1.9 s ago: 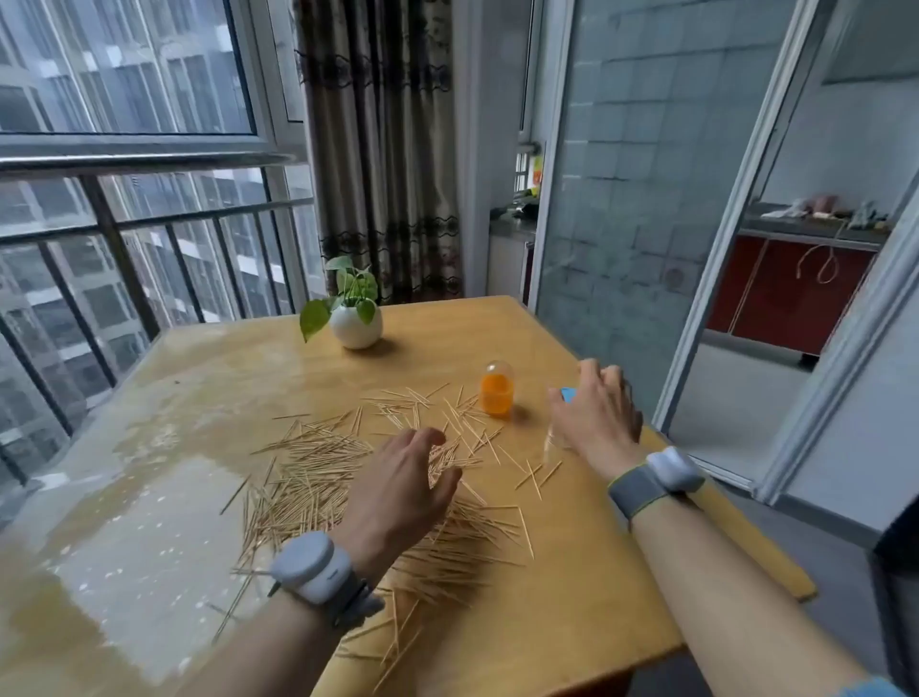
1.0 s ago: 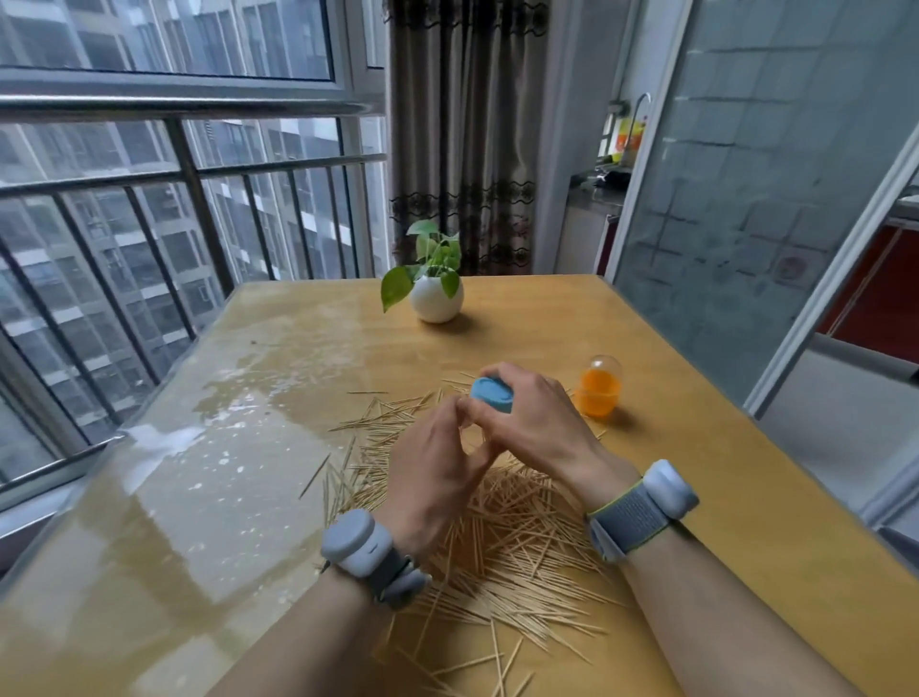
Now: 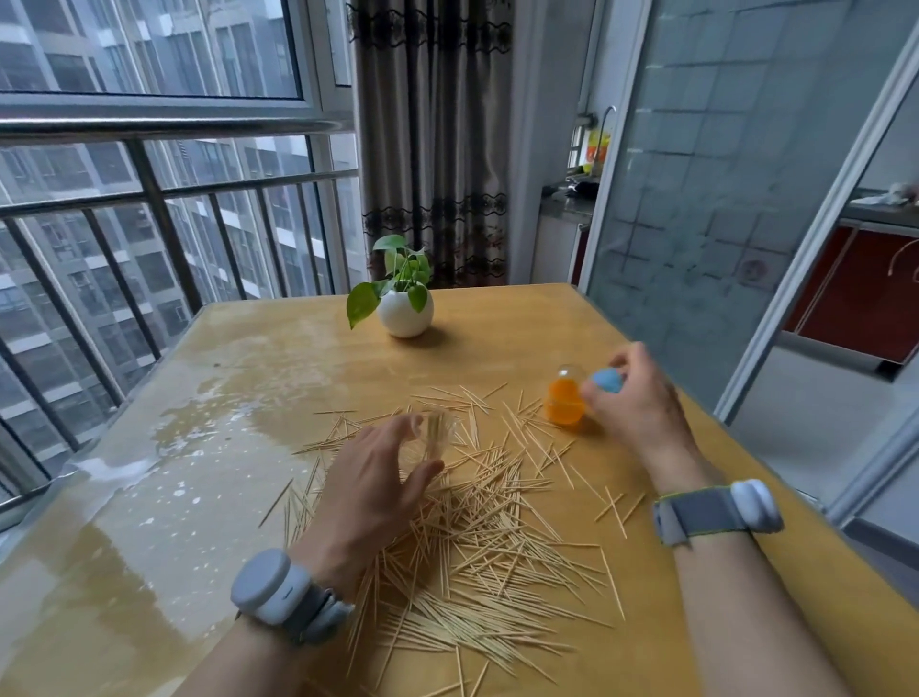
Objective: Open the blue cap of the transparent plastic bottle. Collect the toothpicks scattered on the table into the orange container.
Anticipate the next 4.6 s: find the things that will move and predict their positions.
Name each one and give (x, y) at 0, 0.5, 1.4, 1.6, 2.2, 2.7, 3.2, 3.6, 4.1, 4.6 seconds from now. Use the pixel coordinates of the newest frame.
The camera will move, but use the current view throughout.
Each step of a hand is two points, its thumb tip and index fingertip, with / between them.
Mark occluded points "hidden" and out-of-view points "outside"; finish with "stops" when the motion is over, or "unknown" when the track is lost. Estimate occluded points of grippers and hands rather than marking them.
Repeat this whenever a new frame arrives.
blue bottle cap: (607, 379) (615, 395) (629, 421) (629, 421) (629, 421) (629, 421) (629, 421) (629, 421) (629, 421) hidden
transparent plastic bottle: (428, 440) (417, 431) (469, 494) (461, 492) (451, 472) (410, 437) (405, 447) (393, 431) (350, 410) (401, 429)
orange container: (564, 404) (564, 404) (444, 432) (440, 434) (429, 417) (483, 417) (448, 453) (443, 453) (453, 445) (580, 433)
clear dome lid: (569, 377) (569, 377) (468, 406) (504, 370) (585, 401) stops
small bunch of toothpicks: (432, 435) (422, 429) (463, 496) (456, 494) (444, 475) (413, 438) (418, 457) (439, 444) (447, 437) (579, 416)
left hand: (440, 458)/(418, 413) (428, 469)/(409, 424) (484, 531)/(485, 469) (477, 529)/(472, 470) (478, 505)/(469, 448) (431, 464)/(423, 420) (424, 472)/(428, 413) (407, 461)/(401, 404) (371, 429)/(349, 393) (438, 449)/(413, 419)
right hand: (594, 384)/(614, 372) (602, 375)/(621, 363) (437, 427)/(452, 399) (498, 375)/(519, 357) (476, 411)/(470, 393) (463, 446)/(469, 391) (426, 488)/(424, 423) (427, 479)/(431, 425) (434, 469)/(446, 418) (565, 431)/(594, 400)

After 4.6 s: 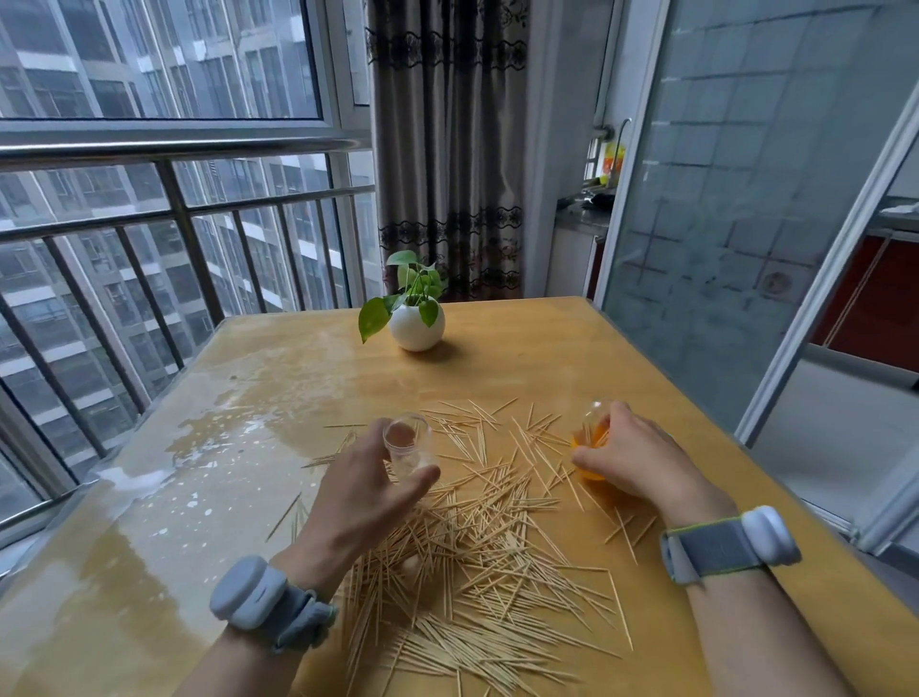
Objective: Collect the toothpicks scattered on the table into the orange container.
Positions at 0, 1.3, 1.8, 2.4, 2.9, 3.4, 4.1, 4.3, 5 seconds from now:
blue bottle cap: hidden (471, 426) (474, 432) (477, 433) (663, 403) (656, 408) stops
transparent plastic bottle: (408, 446) (463, 462) (464, 467) (468, 469) (652, 435) stops
orange container: (590, 451) (607, 461) (607, 461) (607, 461) (607, 461) (587, 454) (416, 442) (369, 437) (370, 445)
small bunch of toothpicks: (589, 434) (604, 450) (604, 450) (604, 450) (604, 450) (534, 442) (435, 432) (390, 426) (393, 433)
left hand: (444, 466)/(420, 435) (495, 479)/(472, 443) (496, 477)/(471, 446) (506, 474)/(474, 444) (495, 472)/(457, 400) (484, 474)/(451, 404) (454, 458)/(418, 393) (407, 450)/(371, 390) (411, 463)/(374, 400)
right hand: (574, 449)/(604, 417) (467, 441)/(471, 413) (465, 443)/(469, 411) (459, 449)/(467, 418) (645, 404)/(674, 403) (555, 455)/(593, 418) (451, 463)/(462, 415) (435, 575)/(428, 500) (453, 546)/(463, 495)

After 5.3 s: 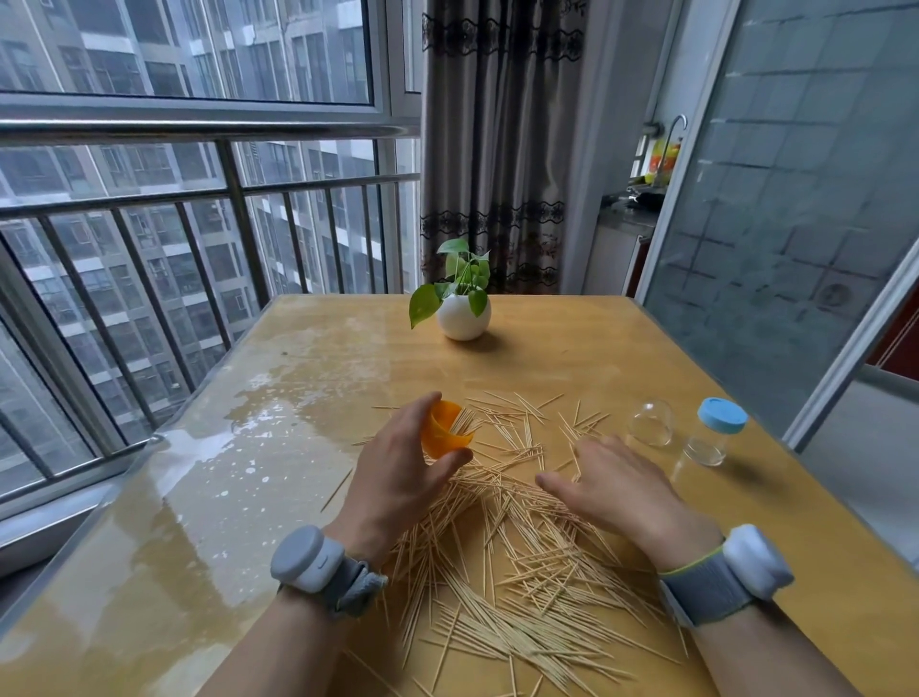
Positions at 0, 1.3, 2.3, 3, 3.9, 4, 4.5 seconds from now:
orange container: (442, 431) (463, 445) (492, 457) (422, 418) (409, 414) stops
small bunch of toothpicks: (459, 423) (477, 437) hidden hidden hidden hidden hidden
left hand: (470, 452)/(437, 386) (491, 468)/(464, 398) (521, 484)/(494, 415) (447, 425)/(413, 379) (440, 419)/(403, 374) stops
right hand: (529, 478)/(571, 473) (526, 484)/(552, 503) (516, 413)/(502, 416) (468, 489)/(521, 464) (460, 507)/(448, 453) (459, 507)/(456, 465) (466, 486)/(471, 484)

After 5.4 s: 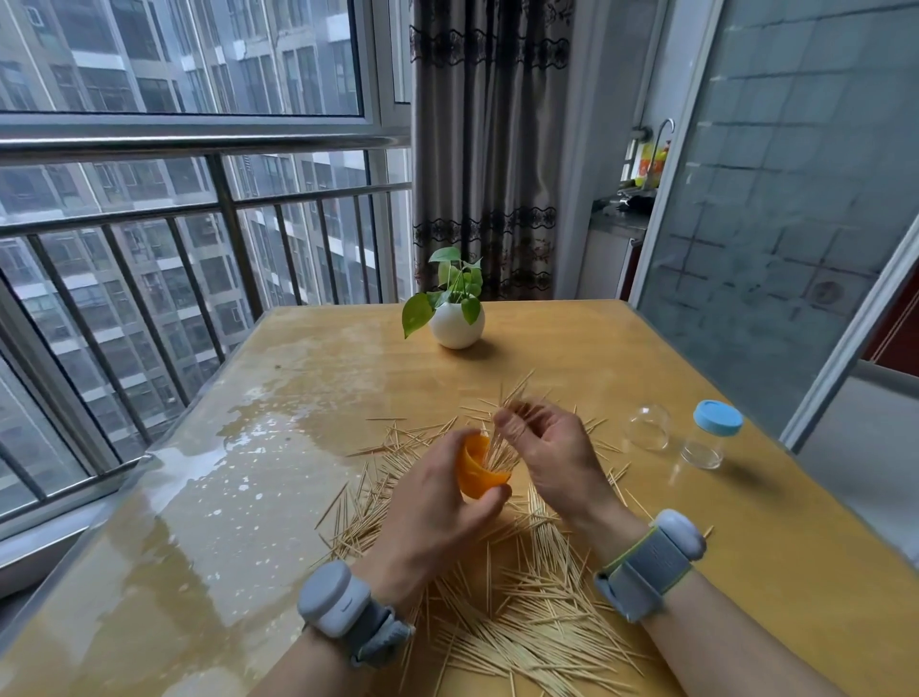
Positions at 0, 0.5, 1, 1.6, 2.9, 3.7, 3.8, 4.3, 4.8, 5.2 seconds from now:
orange container: (481, 469) (495, 486) (438, 447) (458, 461) (373, 434) (368, 439) (367, 437) (377, 438) (438, 474) (438, 473)
thick bunch of toothpicks: hidden hidden hidden hidden hidden (404, 487) (407, 486) (473, 443) (500, 377) (450, 444)
left hand: (510, 484)/(482, 426) (519, 503)/(503, 439) (465, 458)/(437, 402) (484, 474)/(457, 416) (397, 449)/(373, 394) (389, 450)/(365, 395) (388, 448)/(363, 395) (405, 448)/(376, 395) (468, 488)/(445, 425) (469, 482)/(445, 437)
right hand: (497, 410)/(492, 420) (519, 389)/(501, 415) (499, 545)/(552, 525) (541, 521)/(561, 524) (442, 503)/(431, 460) (414, 501)/(425, 489) (418, 498)/(430, 491) (474, 457)/(496, 469) (480, 385)/(474, 397) (446, 418)/(438, 430)

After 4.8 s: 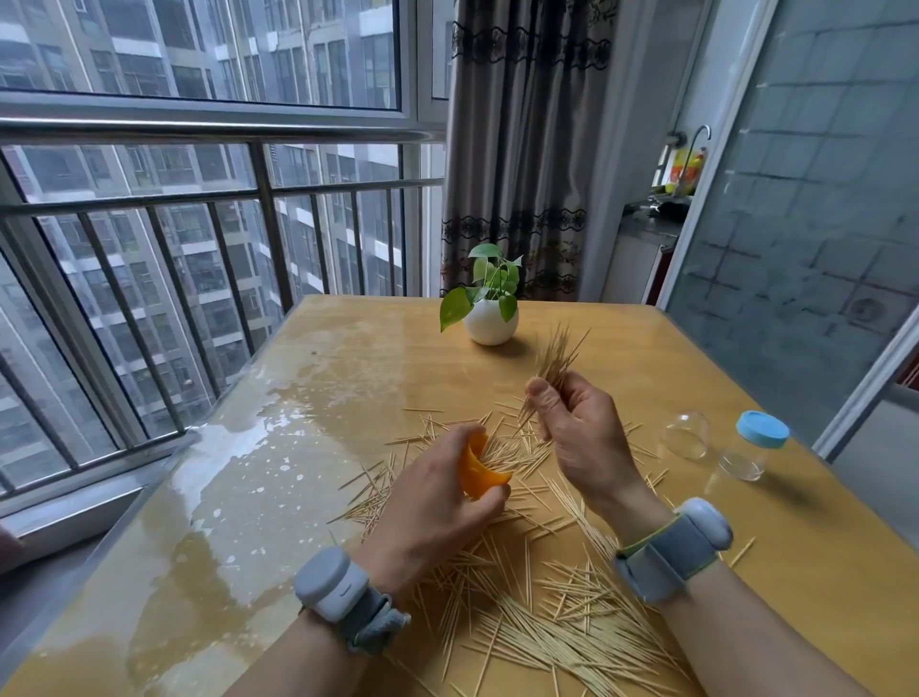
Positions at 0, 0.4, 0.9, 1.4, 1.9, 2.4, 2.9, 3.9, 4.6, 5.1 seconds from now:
orange container: (481, 467) (481, 466) (487, 471) (489, 477) (492, 477) (483, 471) (488, 479) (453, 449) (448, 449) (439, 442)
thick bunch of toothpicks: (550, 374) (496, 437) (502, 449) (505, 458) (507, 458) (498, 454) (510, 466) hidden hidden hidden
left hand: (511, 482)/(488, 419) (513, 476)/(488, 431) (515, 489)/(503, 421) (513, 489)/(508, 431) (518, 491)/(503, 417) (508, 487)/(492, 436) (511, 499)/(502, 414) (473, 458)/(464, 409) (485, 444)/(465, 405) (479, 447)/(467, 418)
right hand: (529, 381)/(523, 393) (494, 412)/(483, 423) (509, 413)/(500, 435) (515, 412)/(511, 426) (521, 407)/(518, 414) (510, 446)/(519, 451) (525, 443)/(513, 443) (591, 438)/(613, 428) (610, 516)/(644, 478) (553, 665)/(543, 505)

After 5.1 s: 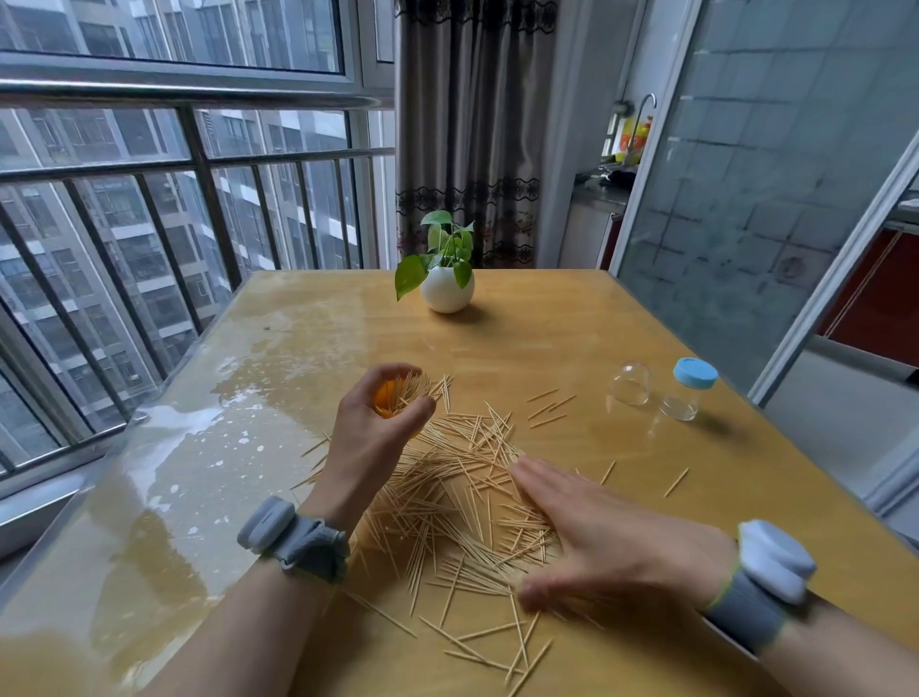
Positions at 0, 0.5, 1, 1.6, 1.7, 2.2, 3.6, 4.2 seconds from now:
orange container: (398, 398) (408, 407) (429, 415) (477, 447) (476, 445) (473, 443) (464, 439) (462, 434)
pile of wooden toothpicks: (459, 503) (464, 498) (492, 485) stops
left hand: (436, 400)/(424, 375) (451, 406)/(437, 378) (476, 434)/(447, 385) (509, 469)/(476, 379) (510, 469)/(475, 376) (509, 462)/(481, 387) (502, 449)/(476, 384) (498, 447)/(467, 374)
right hand: (511, 587)/(501, 452) (520, 505)/(550, 481) (532, 458)/(553, 467) (535, 360)/(531, 377) (512, 371)/(512, 386) (502, 394)/(491, 392) (493, 425)/(490, 420) (500, 417)/(509, 424)

